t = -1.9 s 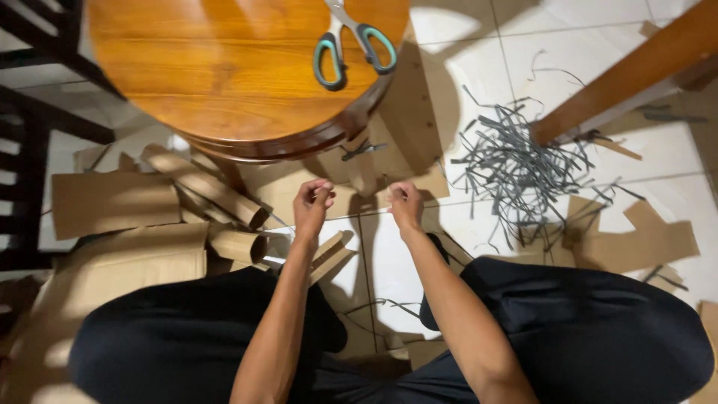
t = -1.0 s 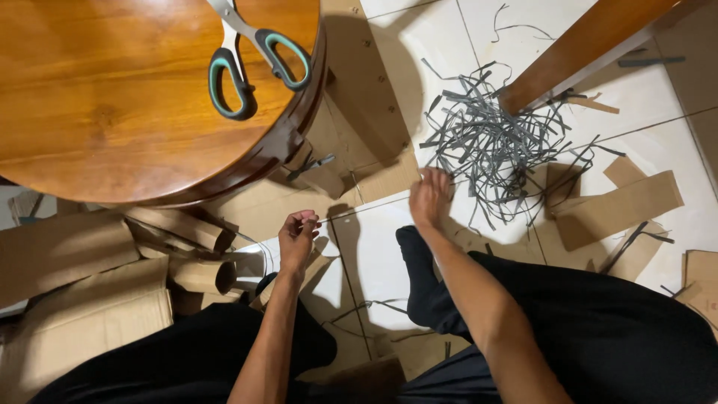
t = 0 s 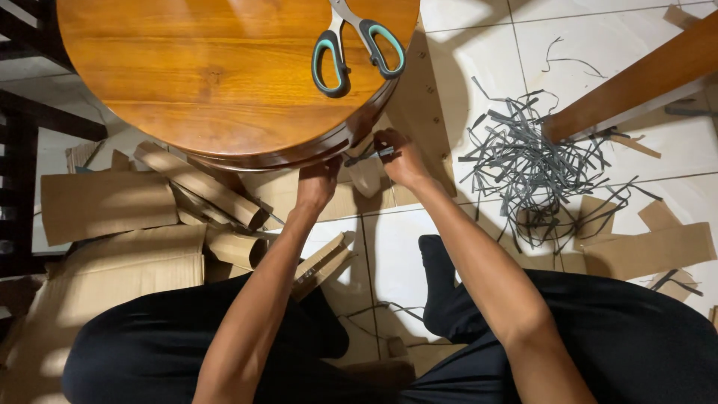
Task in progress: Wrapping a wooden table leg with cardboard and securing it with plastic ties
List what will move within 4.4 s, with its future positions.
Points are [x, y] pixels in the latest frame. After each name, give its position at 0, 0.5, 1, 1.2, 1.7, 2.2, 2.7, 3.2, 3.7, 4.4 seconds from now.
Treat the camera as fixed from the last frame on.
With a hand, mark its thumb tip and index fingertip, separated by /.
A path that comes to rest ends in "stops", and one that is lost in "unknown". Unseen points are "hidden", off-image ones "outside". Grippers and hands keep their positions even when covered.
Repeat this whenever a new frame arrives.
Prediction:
gray plastic tie strip: [365, 160] [347, 169] [351, 176] [353, 179] [356, 177] [355, 171] [353, 169] [356, 167] [354, 167] [347, 168]
left hand: [336, 162]/[336, 169] [337, 175]/[342, 177] [347, 191]/[354, 193] [355, 195]/[360, 197] [352, 182]/[352, 180] [347, 179]/[347, 186] [340, 172]/[354, 178] [355, 169]/[355, 170] [356, 171]/[354, 170] [348, 175]/[347, 171]
right hand: [373, 143]/[372, 144] [374, 169]/[371, 171] [359, 176]/[355, 174] [356, 177]/[352, 173] [358, 173]/[356, 175] [365, 175]/[365, 166] [366, 173]/[361, 171] [364, 173]/[358, 172] [357, 169]/[358, 165] [354, 173]/[350, 169]

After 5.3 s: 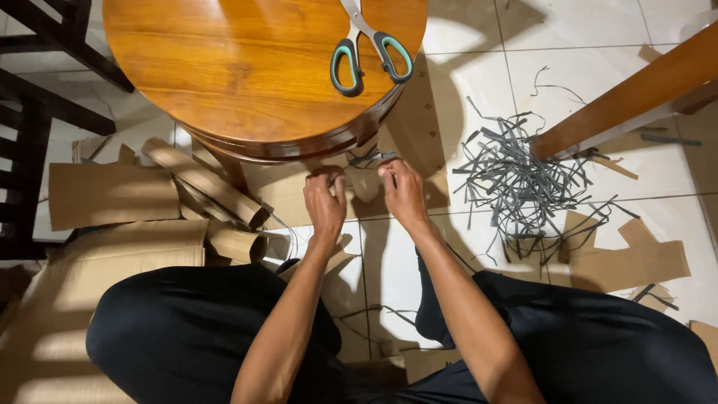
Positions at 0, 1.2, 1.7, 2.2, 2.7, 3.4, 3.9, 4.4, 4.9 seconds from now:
left hand: [340, 177]/[336, 177] [361, 177]/[355, 179] [357, 174]/[358, 177] [367, 175]/[365, 174] [366, 176]/[363, 174] [368, 177]/[362, 176] [362, 180]/[361, 175] stops
right hand: [381, 171]/[382, 172] [375, 174]/[373, 172] [364, 189]/[361, 187] [366, 185]/[368, 181] [371, 178]/[374, 176] [374, 172]/[372, 171] [367, 173]/[368, 171] stops

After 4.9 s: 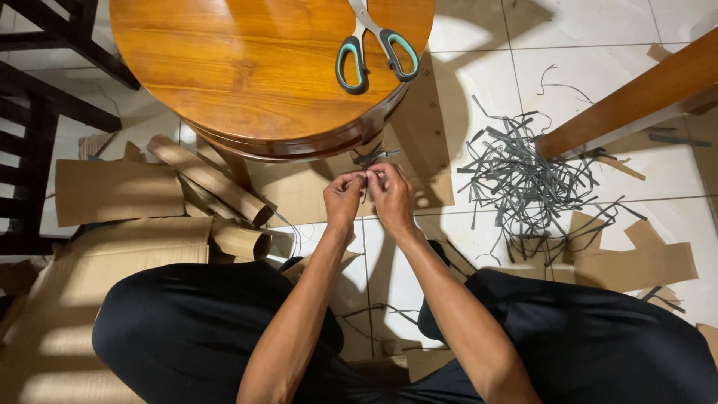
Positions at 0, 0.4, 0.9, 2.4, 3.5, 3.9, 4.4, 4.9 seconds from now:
gray plastic tie strip: [366, 172] [364, 171] [363, 171] [375, 167] [383, 168] stops
gray plastic tie strip: hidden hidden hidden hidden [428, 196] [362, 199] [378, 207] [400, 201]
left hand: [364, 177]/[364, 175] [362, 176]/[361, 175] [358, 174]/[364, 175] [354, 173]/[352, 179] [374, 202]/[371, 199] [359, 203]/[363, 201] [363, 218]/[368, 216] [345, 169]/[347, 165]
right hand: [369, 174]/[370, 172] [371, 179]/[364, 174] [370, 180]/[366, 172] [398, 165]/[398, 161] [382, 220]/[408, 200] [357, 225]/[361, 210] [403, 175]/[398, 172] [379, 148]/[376, 148]

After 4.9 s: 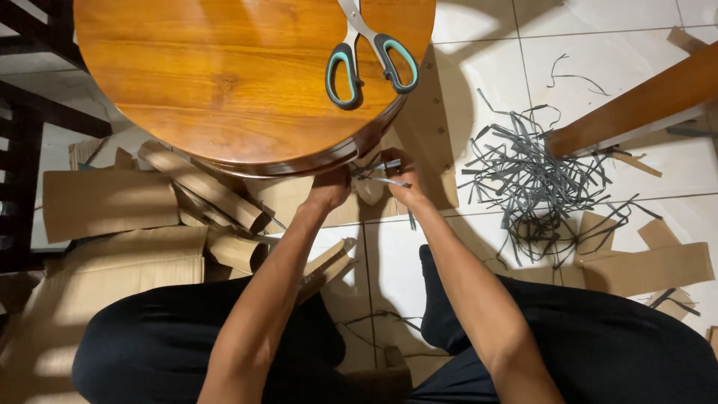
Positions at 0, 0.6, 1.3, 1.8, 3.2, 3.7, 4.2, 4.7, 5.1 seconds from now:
gray plastic tie strip: [406, 209] [368, 197] [384, 196] [373, 193] stops
left hand: [348, 176]/[349, 172] [357, 188]/[359, 186] [370, 188]/[371, 188] [370, 193]/[369, 188] [367, 194]/[362, 205] [369, 193]/[362, 198] [364, 192]/[358, 196] [362, 197]/[357, 198] [357, 191]/[352, 195]
right hand: [383, 153]/[380, 153] [391, 184]/[387, 185] [371, 210]/[370, 207] [380, 191]/[378, 191] [372, 194]/[374, 196] [378, 193]/[382, 189] [378, 193]/[380, 192] [392, 188]/[381, 188] [402, 179]/[399, 177]

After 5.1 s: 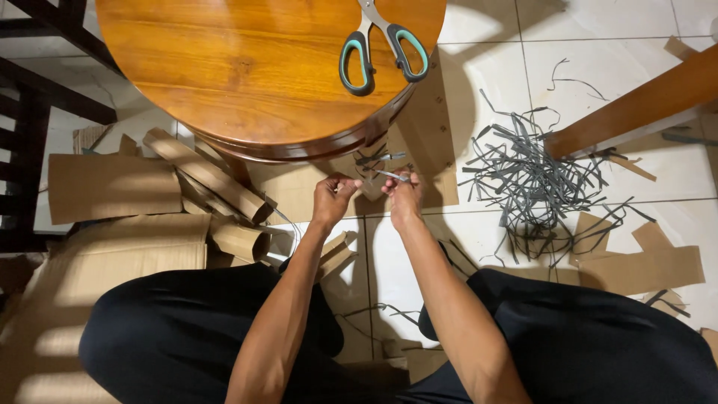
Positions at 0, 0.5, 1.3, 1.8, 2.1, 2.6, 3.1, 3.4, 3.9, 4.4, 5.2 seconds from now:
left hand: [360, 183]/[355, 186] [359, 186]/[354, 187] [359, 184]/[351, 189] [367, 186]/[364, 187] [367, 184]/[366, 187] [373, 189]/[370, 186] stops
right hand: [405, 173]/[401, 171] [410, 161]/[405, 166] [381, 179]/[381, 188] [381, 182]/[378, 185] [379, 187]/[375, 187] [374, 195]/[373, 193] [377, 184]/[380, 183] [373, 185]/[377, 184] stops

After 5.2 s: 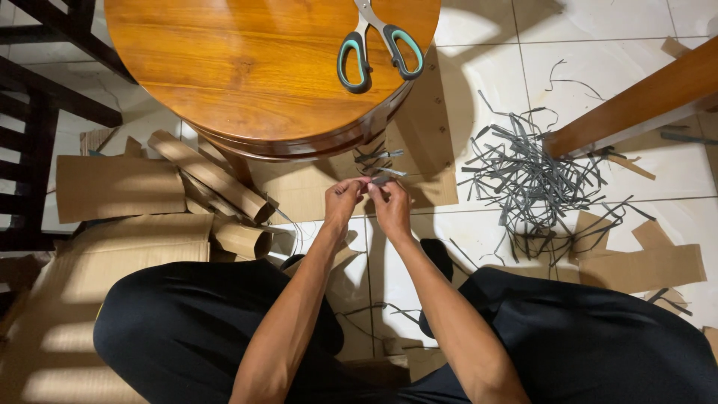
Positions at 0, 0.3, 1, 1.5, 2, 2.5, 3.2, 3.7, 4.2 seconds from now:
gray plastic tie strip: [371, 181] [373, 180] [371, 181] [372, 183] [376, 187] [375, 186] [374, 181] [389, 181] [389, 181]
left hand: [362, 184]/[368, 180] [370, 187]/[368, 181] [372, 191]/[367, 186] [365, 187]/[366, 188] [373, 191]/[380, 194] [366, 190]/[369, 191] [362, 188]/[359, 185] [361, 193]/[360, 190] [363, 198]/[360, 196]
right hand: [374, 188]/[374, 183] [376, 183]/[373, 182] [376, 182]/[375, 187] [381, 181]/[377, 185] [386, 180]/[378, 184] [390, 179]/[384, 181] [393, 175]/[389, 179] [440, 197]/[444, 193] [457, 196]/[465, 185]

